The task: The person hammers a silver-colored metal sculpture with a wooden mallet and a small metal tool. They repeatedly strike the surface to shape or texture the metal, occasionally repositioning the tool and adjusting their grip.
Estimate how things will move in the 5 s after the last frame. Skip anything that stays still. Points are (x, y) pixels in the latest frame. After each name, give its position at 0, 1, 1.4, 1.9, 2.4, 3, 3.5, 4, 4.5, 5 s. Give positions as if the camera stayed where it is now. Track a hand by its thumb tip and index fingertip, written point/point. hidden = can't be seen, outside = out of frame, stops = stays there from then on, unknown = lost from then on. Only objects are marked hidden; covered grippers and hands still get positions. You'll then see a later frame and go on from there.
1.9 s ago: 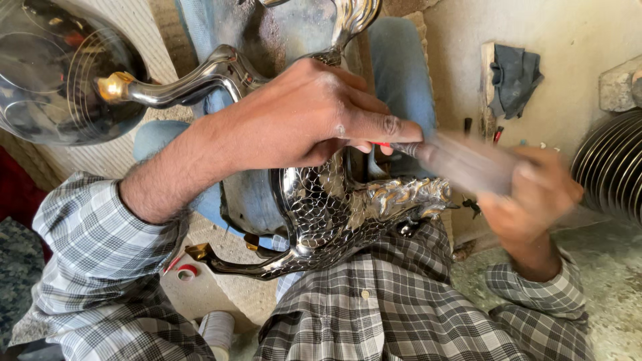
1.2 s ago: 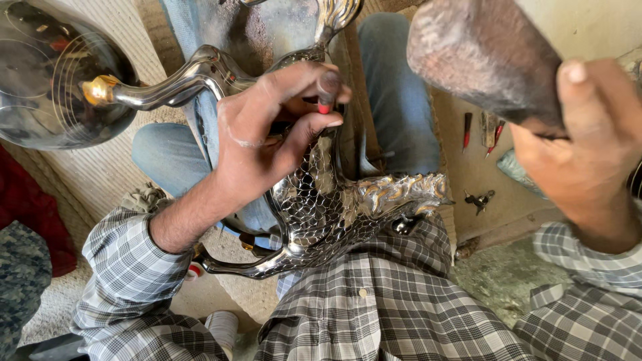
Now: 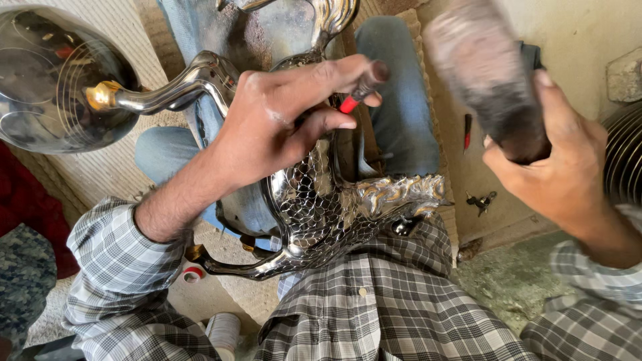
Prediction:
silver metal horse sculpture: (305, 180) (305, 180) (305, 180) (305, 180) (305, 180) (305, 180) (288, 180) (265, 190) (259, 203) (236, 226)
dark wooden mallet: (490, 82) (470, 148) (576, 195) (478, 166) (447, 117) (430, 104) stops
small metal chisel with red band: (359, 93) (390, 145) (403, 145) (397, 148) (161, 272) (171, 229) (177, 203) (185, 206) (203, 207) (187, 229)
left hand: (350, 112)/(378, 67) (336, 124)/(414, 124) (351, 138)/(433, 131) (340, 132)/(420, 126) (187, 230)/(193, 232) (271, 277)/(274, 276) (177, 200)/(170, 190) (199, 204)/(184, 185) (220, 206)/(202, 197) (205, 215)/(191, 219)
right hand: (494, 139)/(537, 89) (490, 155)/(527, 156) (500, 165)/(586, 166) (481, 165)/(525, 168) (439, 148)/(467, 113) (447, 173)/(431, 147) (392, 221)/(397, 174) (388, 243)/(393, 198) (388, 271)/(372, 227) (461, 176)/(442, 125)

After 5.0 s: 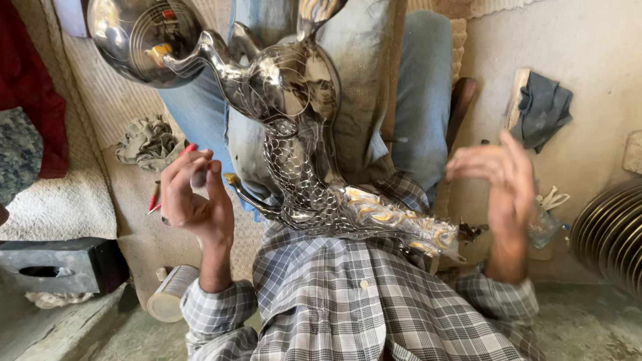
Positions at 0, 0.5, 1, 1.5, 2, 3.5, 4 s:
dark wooden mallet: (459, 115) (463, 112) (562, 136) (581, 134) (449, 128) (554, 142) (532, 100)
small metal chisel with red band: (196, 165) (286, 121) (333, 95) (344, 110) (333, 123) (393, 103) (383, 106)
left hand: (218, 158)/(204, 157) (316, 125)/(291, 98) (319, 101)/(342, 73) (323, 106)/(344, 89) (303, 111)/(321, 110) (336, 88)/(405, 78) (331, 96)/(387, 84)
right hand: (496, 192)/(487, 138) (454, 146)/(471, 124) (493, 173)/(551, 112) (512, 165)/(564, 137) (520, 154)/(505, 146) (482, 138)/(561, 117) (483, 130)/(537, 109)

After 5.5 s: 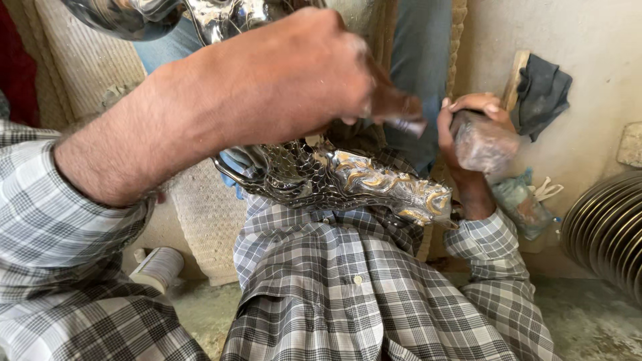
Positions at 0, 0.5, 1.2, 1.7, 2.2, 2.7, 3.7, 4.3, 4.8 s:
dark wooden mallet: (481, 140) (467, 155) (473, 152) (574, 186) (602, 156) (479, 48) (574, 56) (582, 104) (502, 183)
small metal chisel with red band: (401, 123) (381, 144) (390, 144) (392, 142) (388, 129) (354, 93) (359, 113) (400, 113) (395, 158)
left hand: (351, 92)/(417, 98) (337, 115)/(335, 106) (346, 116)/(352, 116) (336, 116)/(409, 115) (318, 108)/(395, 97) (322, 94)/(356, 72) (334, 95)/(365, 91) (331, 107)/(391, 92) (350, 119)/(416, 138)
right hand: (447, 102)/(467, 109) (474, 74)/(503, 106) (489, 76)/(515, 108) (503, 79)/(545, 93) (530, 78)/(544, 75) (539, 82)/(549, 52) (519, 99)/(548, 78) (500, 105)/(531, 92) (482, 113)/(512, 124)

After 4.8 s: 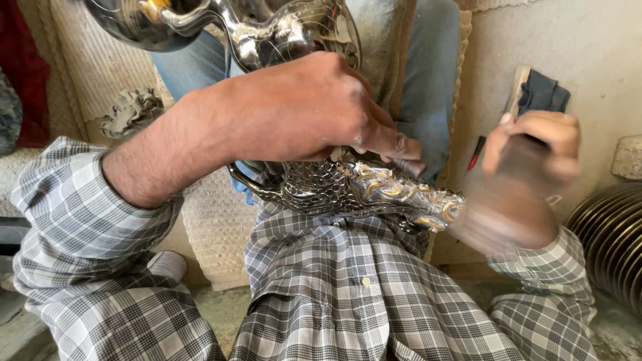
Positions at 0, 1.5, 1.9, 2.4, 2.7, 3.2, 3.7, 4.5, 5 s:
dark wooden mallet: (507, 191) (415, 64) (385, 131) (406, 91) (404, 95) (449, 83) (491, 95) (492, 114) (592, 181)
small metal chisel with red band: (403, 163) (273, 99) (285, 86) (321, 86) (344, 85) (386, 85) (411, 86) (371, 73) (388, 121)
left hand: (360, 126)/(424, 145) (291, 90)/(261, 82) (303, 83)/(292, 73) (293, 89)/(276, 71) (317, 84)/(309, 76) (353, 70)/(381, 68) (351, 74)/(423, 71) (352, 84)/(391, 71) (326, 101)/(405, 97)
right hand: (487, 123)/(517, 134) (483, 130)/(552, 70) (486, 151)/(482, 153) (521, 108)/(503, 103) (515, 111)/(529, 112) (474, 122)/(501, 98) (462, 134)/(524, 109) (463, 129)/(529, 116) (514, 143)/(600, 142)

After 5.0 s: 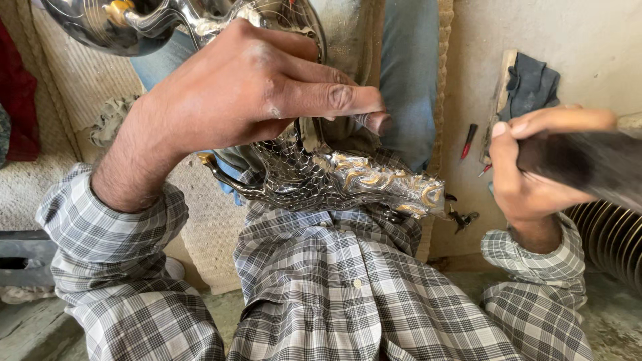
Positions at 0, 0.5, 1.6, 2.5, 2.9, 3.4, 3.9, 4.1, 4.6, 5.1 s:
silver metal horse sculpture: (289, 148) (289, 148) (289, 148) (289, 148) (289, 148) (289, 148) (289, 148) (289, 148) (289, 148) (303, 140)
dark wooden mallet: (587, 165) (442, 100) (343, 112) (374, 128) (381, 128) (363, 143) (442, 99) (496, 90) (493, 174) (485, 176)
small metal chisel with red band: (367, 120) (357, 117) hidden (299, 85) hidden hidden hidden (379, 100) (388, 133) (169, 49)
left hand: (305, 104)/(380, 95) (309, 104)/(365, 85) (279, 116)/(270, 110) (298, 127)/(274, 97) (292, 125)/(276, 115) (290, 98)/(284, 89) (319, 92)/(320, 86) (340, 92)/(374, 80) (333, 117)/(394, 110) (159, 54)/(150, 29)
right hand: (505, 131)/(591, 125) (509, 127)/(526, 109) (474, 148)/(408, 111) (494, 151)/(420, 140) (498, 161)/(458, 149) (494, 134)/(450, 96) (523, 116)/(518, 81) (522, 114)/(566, 101) (483, 147)/(517, 142) (447, 225)/(447, 173)

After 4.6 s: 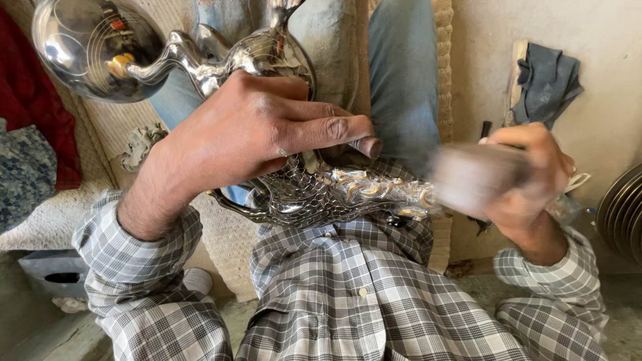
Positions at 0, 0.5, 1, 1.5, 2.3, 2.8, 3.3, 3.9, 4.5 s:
silver metal horse sculpture: (293, 166) (289, 154) (257, 165) (223, 177) (215, 191) (210, 205) (205, 211) (215, 193) (201, 209)
dark wooden mallet: (480, 175) (480, 176) (515, 172) (468, 211) (423, 221) (392, 206) (367, 229) (407, 167) (374, 229)
small metal chisel with red band: (361, 144) (156, 82) (146, 114) (156, 95) (156, 104) (156, 125) (162, 136) (175, 140) (180, 139)
left hand: (309, 132)/(362, 123) (148, 87)/(137, 66) (167, 118)/(143, 92) (169, 106)/(139, 73) (171, 121)/(138, 87) (170, 146)/(140, 109) (173, 153)/(144, 118) (186, 160)/(163, 130) (193, 150)/(164, 119)
right hand: (468, 148)/(499, 142) (445, 228)/(442, 176) (444, 250)/(440, 197) (409, 264)/(368, 233) (393, 291)/(380, 258) (380, 282)/(367, 245) (375, 295)/(343, 246) (379, 276)/(351, 249) (384, 286)/(337, 251)

